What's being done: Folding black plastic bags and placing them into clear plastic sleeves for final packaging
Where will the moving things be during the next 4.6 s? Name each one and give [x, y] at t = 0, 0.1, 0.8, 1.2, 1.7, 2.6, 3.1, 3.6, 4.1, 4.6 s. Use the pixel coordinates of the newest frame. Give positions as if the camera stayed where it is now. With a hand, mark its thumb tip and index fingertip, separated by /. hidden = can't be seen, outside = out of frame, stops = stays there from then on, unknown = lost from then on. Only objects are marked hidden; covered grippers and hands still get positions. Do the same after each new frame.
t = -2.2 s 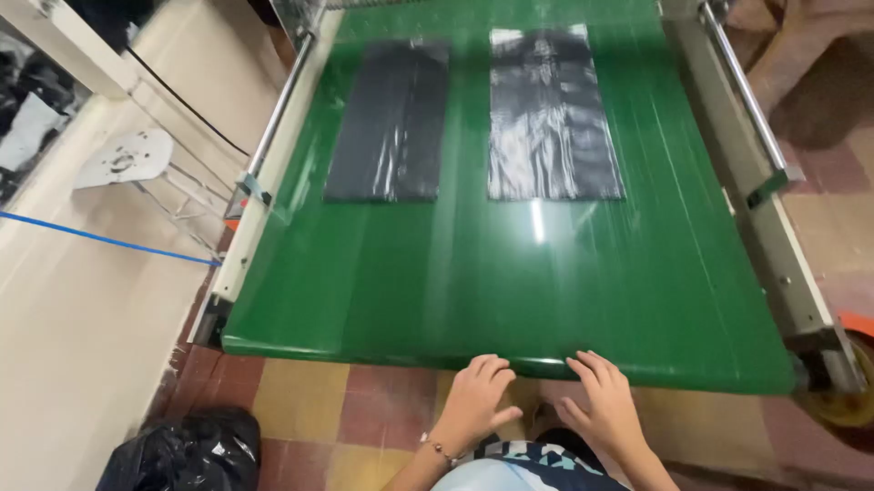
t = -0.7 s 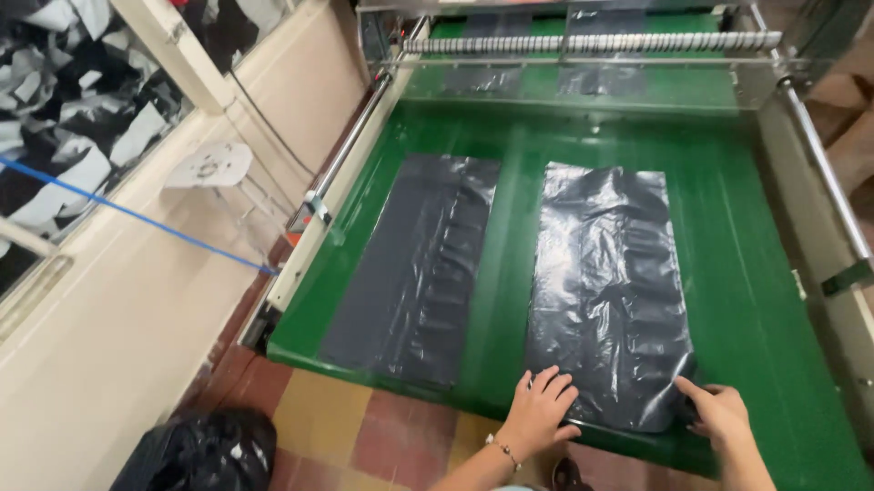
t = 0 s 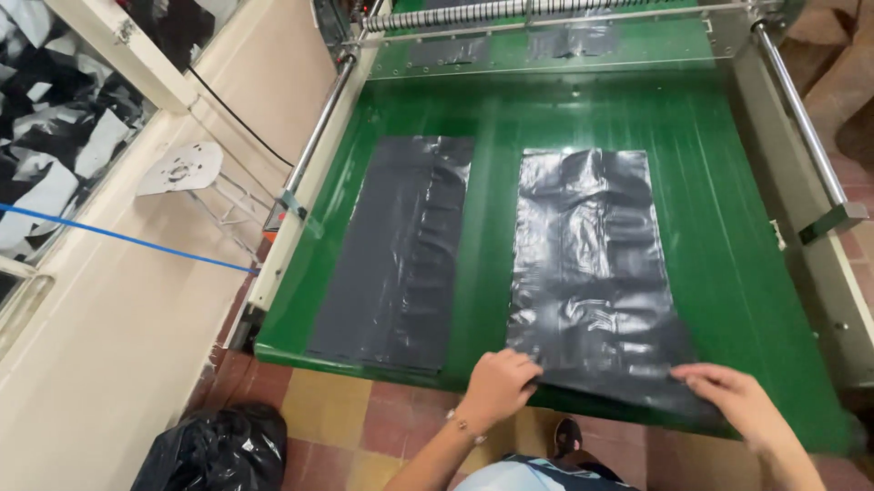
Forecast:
black plastic bag stack: [593, 280] [598, 289] [587, 253] [585, 245] [601, 260] [619, 282] [605, 283] [632, 316] [606, 306] [606, 306]
left hand: [533, 386]/[538, 377] [537, 393]/[539, 388] [511, 259]/[512, 255] [516, 253]/[516, 251] [517, 252]/[508, 252] [583, 287]/[570, 251] [553, 326]/[546, 329] [579, 289]/[564, 293] [511, 320]/[499, 299] [368, 379]/[352, 336]
right hand: [690, 381]/[675, 375] [708, 396]/[685, 398] [636, 221]/[666, 225] [616, 212]/[646, 207] [640, 246]/[642, 233] [568, 275]/[580, 244] [564, 368]/[564, 308] [666, 357]/[655, 357] [663, 249]/[627, 256] [473, 92]/[413, 73]

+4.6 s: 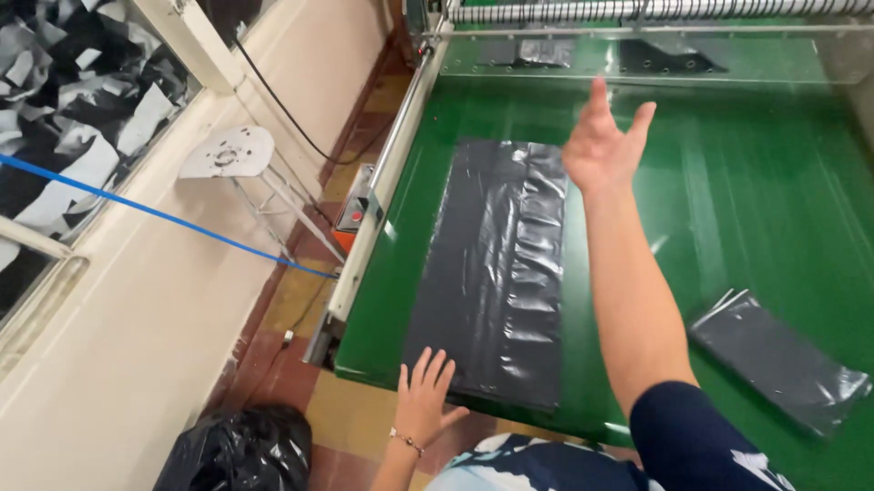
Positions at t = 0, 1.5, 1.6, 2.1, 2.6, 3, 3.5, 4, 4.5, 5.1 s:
black plastic bag stack: [494, 270] [489, 269] [490, 269] [496, 281] [505, 251] [500, 257] [499, 258] [504, 248] [493, 290] [502, 288]
left hand: [467, 411]/[452, 362] [363, 158]/[391, 142] [447, 256]/[468, 253] [406, 373]/[414, 366] [452, 239]/[446, 233] [427, 262]/[426, 254] [437, 258]/[431, 248] [435, 250]/[435, 248] [426, 253]/[429, 252] [496, 272]/[495, 245]
right hand: [654, 106]/[600, 79] [530, 353]/[533, 346] [531, 349]/[535, 342] [547, 359]/[539, 347] [585, 268]/[576, 286] [537, 223]/[563, 213] [530, 215]/[567, 200] [534, 182]/[540, 176] [560, 325]/[550, 314] [483, 268]/[486, 243]

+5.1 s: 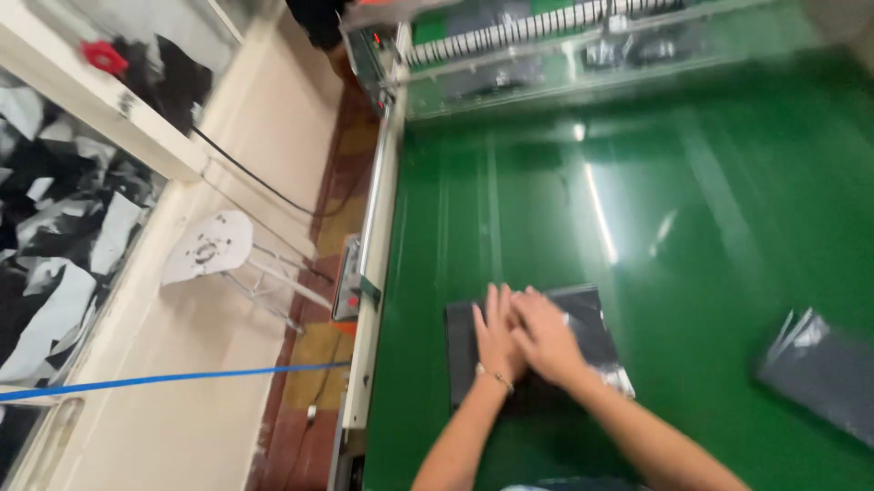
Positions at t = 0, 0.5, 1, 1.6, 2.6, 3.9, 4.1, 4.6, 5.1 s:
black plastic bag stack: [539, 348] [529, 350] [542, 356] [596, 351] [556, 363] outside outside outside outside
left hand: [527, 327]/[520, 297] [487, 418]/[481, 386] [533, 433]/[521, 432] [530, 310]/[542, 321] [307, 270]/[333, 246] [850, 347]/[798, 342] [831, 340]/[784, 340] [851, 344]/[774, 331] outside
right hand: [514, 329]/[510, 301] [481, 131]/[485, 115] [564, 464]/[518, 389] [638, 391]/[630, 379] [575, 349]/[576, 340] outside outside [848, 445]/[873, 383] outside

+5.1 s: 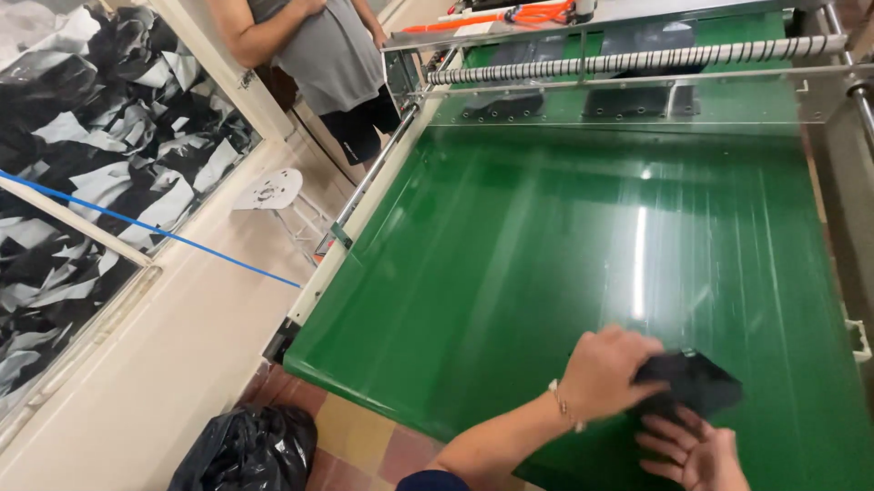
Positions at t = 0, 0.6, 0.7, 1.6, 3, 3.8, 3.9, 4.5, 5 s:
black plastic bag stack: [683, 385] [640, 425] [649, 429] [613, 402] [609, 393] stops
left hand: [666, 383]/[659, 355] outside outside [529, 405]/[532, 389] outside outside outside outside outside
right hand: [725, 423]/[679, 411] [669, 423]/[691, 392] [679, 429]/[704, 402] [640, 406]/[671, 379] outside outside outside outside outside

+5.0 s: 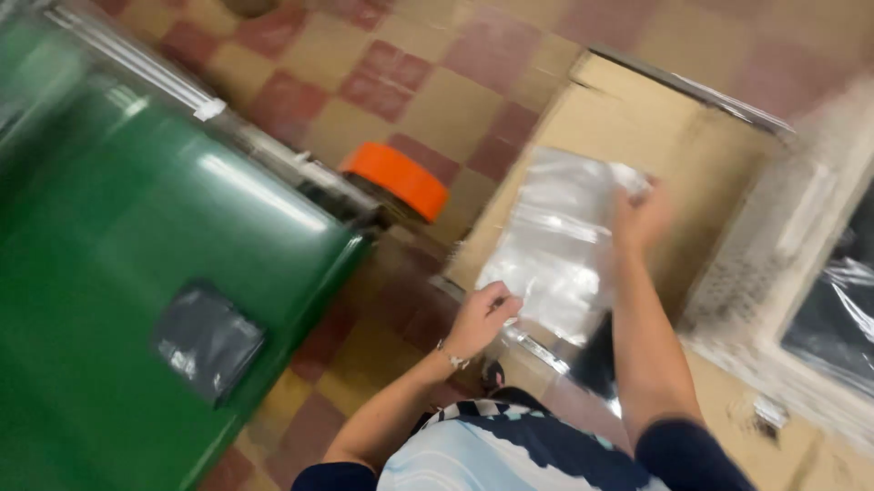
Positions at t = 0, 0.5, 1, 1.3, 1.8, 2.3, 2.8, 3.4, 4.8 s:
black plastic bag stack: [208, 341] [208, 341] [214, 345] [213, 346] [228, 347] [207, 387] [167, 433] [137, 430] outside
clear plastic sleeve: [563, 248] [283, 381] outside [53, 408] [95, 405] [91, 403] [93, 404] [72, 408] outside
left hand: [517, 302]/[510, 306] [204, 425]/[208, 433] outside [103, 392]/[106, 392] [142, 404]/[131, 397] [125, 395]/[129, 395] [138, 385]/[142, 380] [75, 429]/[72, 433] outside
right hand: [621, 190]/[646, 178] [292, 308]/[292, 298] [209, 364]/[252, 319] [211, 362]/[246, 325] [236, 338]/[245, 331] [218, 376]/[221, 357] [167, 426]/[158, 405] [155, 383]/[165, 375] outside

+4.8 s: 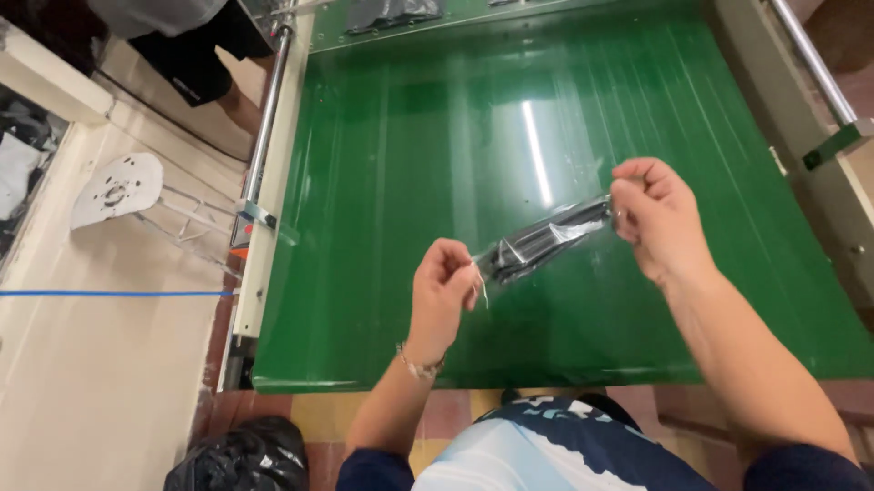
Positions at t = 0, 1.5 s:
right hand: [613, 193]/[618, 171] outside

